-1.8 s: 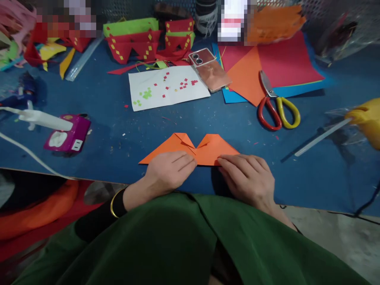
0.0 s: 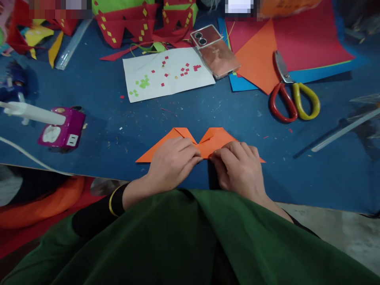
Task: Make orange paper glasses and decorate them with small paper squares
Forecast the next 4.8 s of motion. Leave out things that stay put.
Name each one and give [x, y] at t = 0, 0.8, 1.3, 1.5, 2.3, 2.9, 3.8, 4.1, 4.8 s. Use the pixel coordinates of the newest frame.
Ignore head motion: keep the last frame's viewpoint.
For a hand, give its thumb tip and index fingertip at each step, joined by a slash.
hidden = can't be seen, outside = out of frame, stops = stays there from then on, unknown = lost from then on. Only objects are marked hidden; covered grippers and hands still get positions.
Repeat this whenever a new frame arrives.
folded orange paper glasses: [199, 148] [201, 147] [201, 147] [202, 147] [204, 146] [203, 145] [202, 145] [202, 145] [202, 139]
left hand: [201, 155]/[199, 159] [205, 154]/[196, 159] [205, 154]/[197, 157] [207, 155]/[198, 158] [209, 154]/[199, 156] [210, 154]/[200, 155] [216, 155]/[205, 155] [218, 155]/[207, 156] [219, 149]/[212, 152]
right hand: [215, 155]/[215, 159] [213, 155]/[216, 159] [216, 153]/[218, 159] [215, 153]/[218, 159] [220, 153]/[223, 159] [227, 154]/[228, 159] [233, 153]/[234, 159] [232, 153]/[232, 158] [236, 150]/[237, 156]

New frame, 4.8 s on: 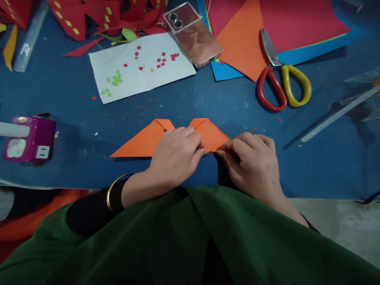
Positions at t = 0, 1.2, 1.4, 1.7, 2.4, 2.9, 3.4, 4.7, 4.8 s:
left hand: [205, 148]/[197, 152] [215, 150]/[197, 151] [214, 150]/[197, 151] [213, 149]/[197, 152] [211, 148]/[197, 152] [210, 148]/[196, 152] [210, 149]/[196, 153] [200, 148]/[195, 153] [201, 148]/[196, 152]
right hand: [221, 148]/[224, 154] [227, 146]/[228, 152] [228, 147]/[230, 152] [232, 148]/[233, 153] [237, 147]/[239, 152] [237, 146]/[241, 151] [245, 145]/[245, 148] [223, 181]/[232, 150] [219, 180]/[225, 151]

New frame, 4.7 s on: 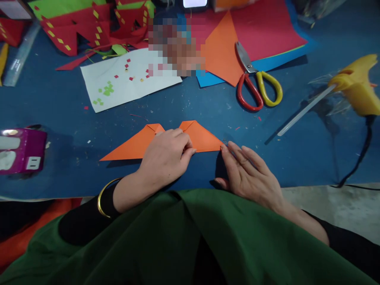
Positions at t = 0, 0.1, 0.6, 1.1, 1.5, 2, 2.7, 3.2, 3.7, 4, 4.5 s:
folded orange paper glasses: [175, 140] [174, 141] [172, 145] stops
left hand: [191, 149]/[186, 153] [191, 149]/[187, 153] [171, 156]/[168, 155] [166, 158]/[164, 160] [167, 159]/[166, 160] [165, 158]/[163, 161] [158, 155]/[158, 162] [152, 158]/[152, 163] [153, 157]/[151, 163] [143, 161]/[145, 164] [148, 159]/[143, 163]
right hand: [213, 178]/[218, 148] [209, 178]/[212, 149] [192, 181]/[196, 155] [183, 183]/[179, 161] [187, 156]/[180, 154] [176, 151]/[178, 155] [173, 153]/[174, 157] [168, 153]/[170, 157] [161, 155]/[164, 160] [163, 155]/[164, 160] [159, 156]/[161, 159]

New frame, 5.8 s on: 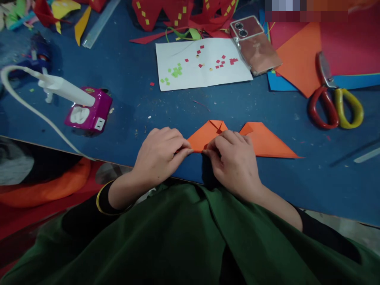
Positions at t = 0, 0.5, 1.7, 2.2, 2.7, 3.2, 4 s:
left hand: [192, 148]/[188, 152] [188, 147]/[183, 152] [175, 145]/[171, 149] [194, 173]/[199, 154] [192, 174]/[193, 149] [207, 189]/[203, 154] [216, 189]/[209, 153]
right hand: [210, 148]/[211, 154] [205, 147]/[208, 153] [201, 148]/[207, 151] [201, 146]/[207, 151] [204, 146]/[207, 150] [216, 148]/[216, 151] [222, 146]/[219, 148]

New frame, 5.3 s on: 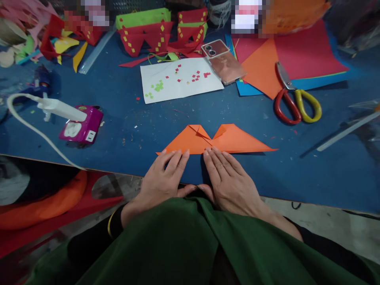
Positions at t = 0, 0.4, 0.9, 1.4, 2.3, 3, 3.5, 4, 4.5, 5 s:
folded orange paper glasses: [212, 143] [212, 143] [213, 143] [215, 134] [213, 129] [214, 129] [212, 131] [214, 132] stops
left hand: [198, 185]/[189, 153] [198, 185]/[190, 150] [173, 158]/[181, 150] [200, 163]/[205, 148] [211, 167]/[209, 141] [215, 167]/[212, 140] [182, 155]/[178, 136] [170, 148]/[158, 125] [212, 172]/[210, 143] [214, 172]/[212, 143]
right hand: [199, 182]/[205, 154] [224, 180]/[238, 147] [250, 170]/[250, 149] [239, 162]/[230, 149] [231, 163]/[248, 139] [211, 167]/[217, 140] [212, 164]/[216, 140] [210, 165]/[216, 140] [229, 161]/[234, 139] [254, 162]/[281, 134]

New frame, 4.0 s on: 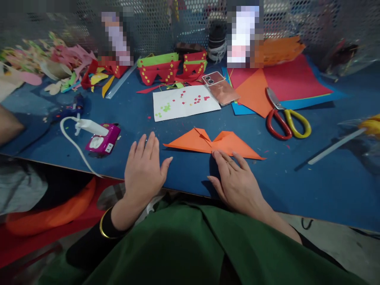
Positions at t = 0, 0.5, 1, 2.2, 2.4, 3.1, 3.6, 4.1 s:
left hand: [174, 159]/[165, 139] [211, 181]/[209, 155] [212, 182]/[211, 155] [172, 163]/[164, 143] [175, 156]/[176, 143] [204, 151]/[201, 153] [208, 152]/[201, 155] [209, 157]/[202, 163]
right hand: [209, 175]/[214, 152] [226, 172]/[230, 152] [249, 173]/[270, 148] [242, 174]/[251, 154] [244, 170]/[249, 153] [227, 155]/[224, 156] [227, 152]/[223, 156] [223, 155]/[219, 159]

